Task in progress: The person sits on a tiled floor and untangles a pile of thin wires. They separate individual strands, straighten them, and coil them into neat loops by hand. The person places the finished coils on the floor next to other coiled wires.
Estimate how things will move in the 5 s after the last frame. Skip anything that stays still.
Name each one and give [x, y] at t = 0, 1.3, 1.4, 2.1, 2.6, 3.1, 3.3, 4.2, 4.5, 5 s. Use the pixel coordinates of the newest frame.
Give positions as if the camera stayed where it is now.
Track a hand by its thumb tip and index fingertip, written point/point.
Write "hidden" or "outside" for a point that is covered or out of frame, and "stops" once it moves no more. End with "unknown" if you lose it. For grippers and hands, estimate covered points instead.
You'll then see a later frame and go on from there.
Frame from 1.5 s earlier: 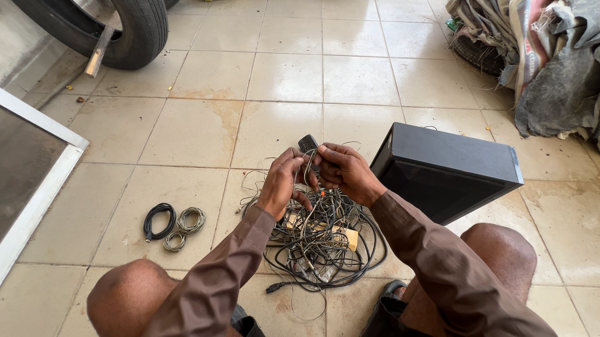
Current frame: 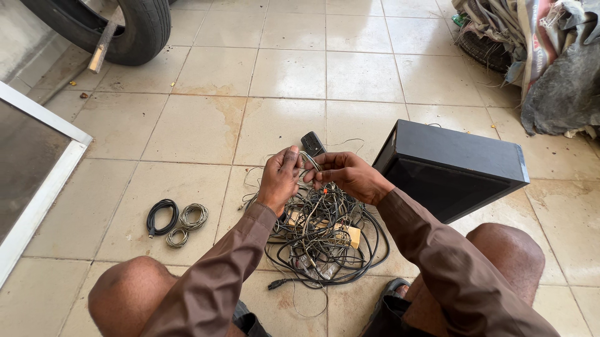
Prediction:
thin grey wire coil: [310, 163] [309, 162] [306, 161] [296, 155] [290, 179] [290, 212] [290, 242] outside outside outside
left hand: [294, 148]/[299, 168] [301, 147]/[302, 167] [301, 149]/[301, 168] [289, 143]/[293, 162] [285, 164]/[285, 182] [289, 194]/[289, 216] [288, 224]/[284, 246] [297, 325]/outside outside outside/[293, 336]
right hand: [318, 174]/[308, 169] [316, 158]/[312, 171] [314, 159]/[311, 172] [303, 149]/[301, 161] [299, 174]/[294, 187] [299, 206]/[290, 219] [301, 234]/[290, 247] [308, 331]/outside outside outside

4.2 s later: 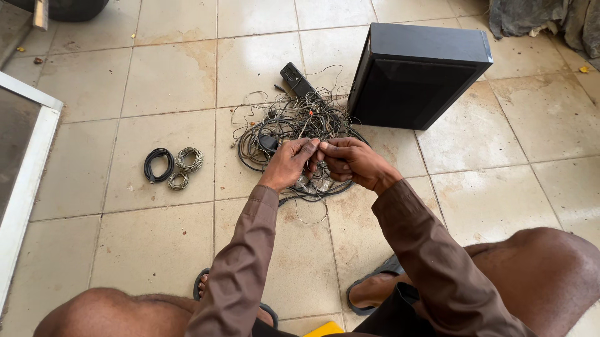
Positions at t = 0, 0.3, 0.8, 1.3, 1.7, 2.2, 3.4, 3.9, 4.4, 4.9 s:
thin grey wire coil: [316, 154] [331, 180] [345, 194] [409, 169] [422, 166] [375, 176] [342, 169] [326, 143] [315, 140] [323, 143]
left hand: [317, 140]/[317, 160] [325, 171]/[325, 179] [317, 180]/[310, 185] [337, 195]/[332, 195] [381, 226]/[378, 223] [372, 192]/[369, 190] [334, 161]/[334, 174] [319, 135]/[319, 148] [306, 134]/[307, 146] [316, 139]/[315, 151]
right hand: [327, 142]/[324, 158] [344, 163]/[338, 176] [356, 185]/[359, 199] [429, 163]/[421, 173] [473, 169]/[427, 171] [400, 169]/[363, 174] [355, 158]/[349, 171] [341, 137]/[334, 147] [326, 132]/[322, 143] [336, 138]/[330, 149]

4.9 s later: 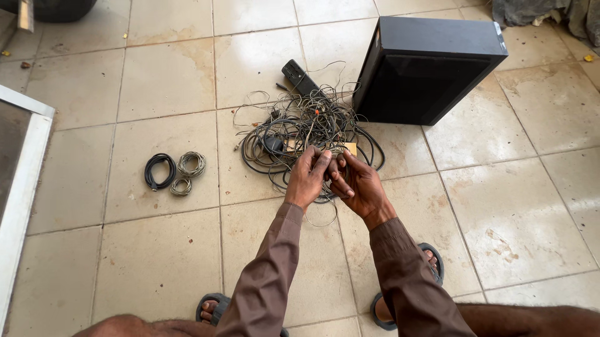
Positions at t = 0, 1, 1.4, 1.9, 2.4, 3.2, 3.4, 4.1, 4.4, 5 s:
thin grey wire coil: [335, 157] [335, 183] [343, 212] [350, 243] [340, 248] [342, 241] [348, 241] [430, 171] [476, 166] [387, 209]
left hand: [328, 153]/[326, 165] [324, 175]/[321, 185] [332, 205]/[332, 215] [337, 237]/[350, 259] [326, 228]/[330, 253] [331, 218]/[335, 237] [331, 215]/[332, 235] [318, 212]/[315, 205] [346, 240]/[345, 233] [402, 304]/[402, 294]
right hand: [349, 152]/[344, 165] [349, 170]/[340, 189] [360, 191]/[352, 212] [368, 214]/[363, 238] [346, 249]/[343, 262] [350, 233]/[349, 254] [357, 224]/[361, 251] [467, 161]/[461, 183] [540, 153]/[494, 162] [454, 193]/[375, 188]

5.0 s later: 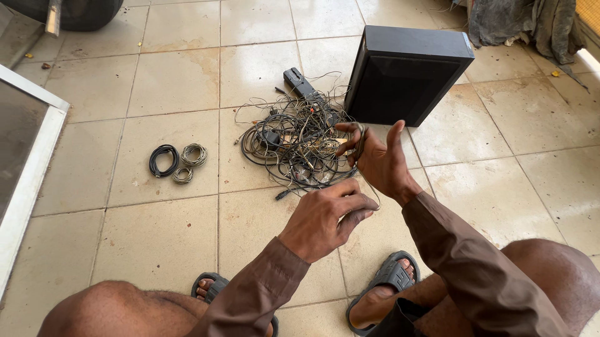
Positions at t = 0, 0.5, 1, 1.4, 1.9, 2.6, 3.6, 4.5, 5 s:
thin grey wire coil: [358, 143] [315, 190] [329, 172] [369, 136] [426, 108] [426, 111] [324, 179] [341, 168] [365, 149]
left hand: [372, 215]/[372, 209] [287, 145]/[286, 144] [290, 143]/[283, 146] [293, 149]/[287, 153] [314, 164]/[307, 168] [375, 214]/[368, 216] [312, 160]/[310, 164] [298, 153]/[293, 158] [322, 161]/[317, 171]
right hand: [409, 125]/[350, 138] [334, 175]/[296, 194] [383, 138]/[339, 173] [460, 115]/[390, 141] [546, 104]/[452, 115] [526, 102]/[436, 106] [345, 180]/[309, 178] [401, 136]/[346, 169] [446, 124]/[384, 156]

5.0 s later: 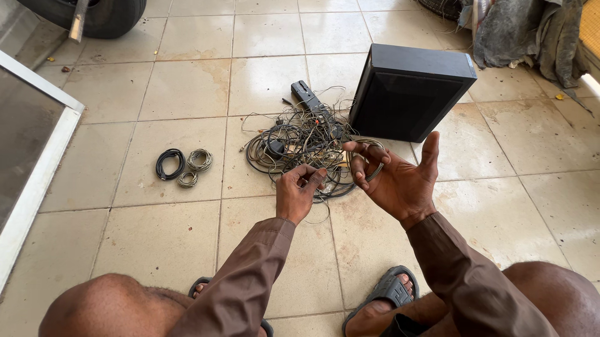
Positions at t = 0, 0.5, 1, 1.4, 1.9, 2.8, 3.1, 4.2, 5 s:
thin grey wire coil: [368, 159] [360, 165] [369, 154] [404, 137] [383, 147] [330, 173] [325, 176] [338, 182] [326, 184]
left hand: [327, 170]/[322, 179] [308, 165]/[306, 176] [307, 163]/[304, 173] [363, 210]/[359, 208] [373, 228]/[371, 223] [314, 172]/[310, 172] [317, 168]/[314, 171] [340, 181]/[338, 168] [312, 170]/[319, 181]
right hand: [445, 137]/[387, 166] [447, 140]/[385, 170] [461, 132]/[394, 160] [488, 131]/[404, 128] [452, 134]/[385, 148] [316, 207]/[335, 200] [329, 186]/[320, 193] [349, 167]/[339, 188] [333, 170]/[326, 177]

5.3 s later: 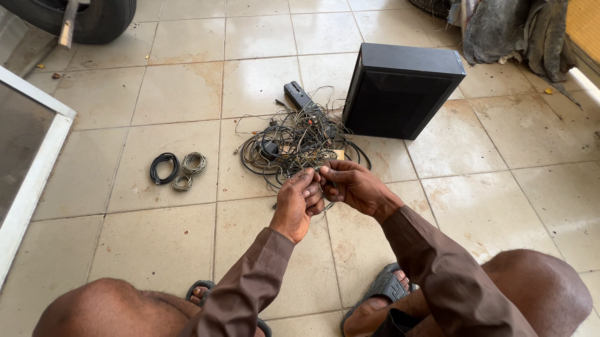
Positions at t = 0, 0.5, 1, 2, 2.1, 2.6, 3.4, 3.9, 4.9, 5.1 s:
thin grey wire coil: [319, 184] [331, 188] [297, 174] [256, 142] [253, 141] [258, 144] [296, 161] [314, 187] stops
left hand: [309, 170]/[317, 181] [327, 174]/[331, 189] [289, 163]/[293, 179] [240, 133]/[253, 148] [236, 132]/[249, 149] [241, 135]/[254, 152] [281, 144]/[287, 164] [309, 168]/[310, 188] [313, 168]/[314, 183] [313, 167]/[318, 182]
right hand: [327, 168]/[321, 173] [336, 174]/[328, 176] [353, 161]/[351, 160] [308, 171]/[305, 166] [316, 172]/[313, 170] [336, 182]/[327, 176] [319, 133]/[308, 130] [323, 171]/[318, 180] [323, 168]/[318, 179] [325, 166]/[318, 181]

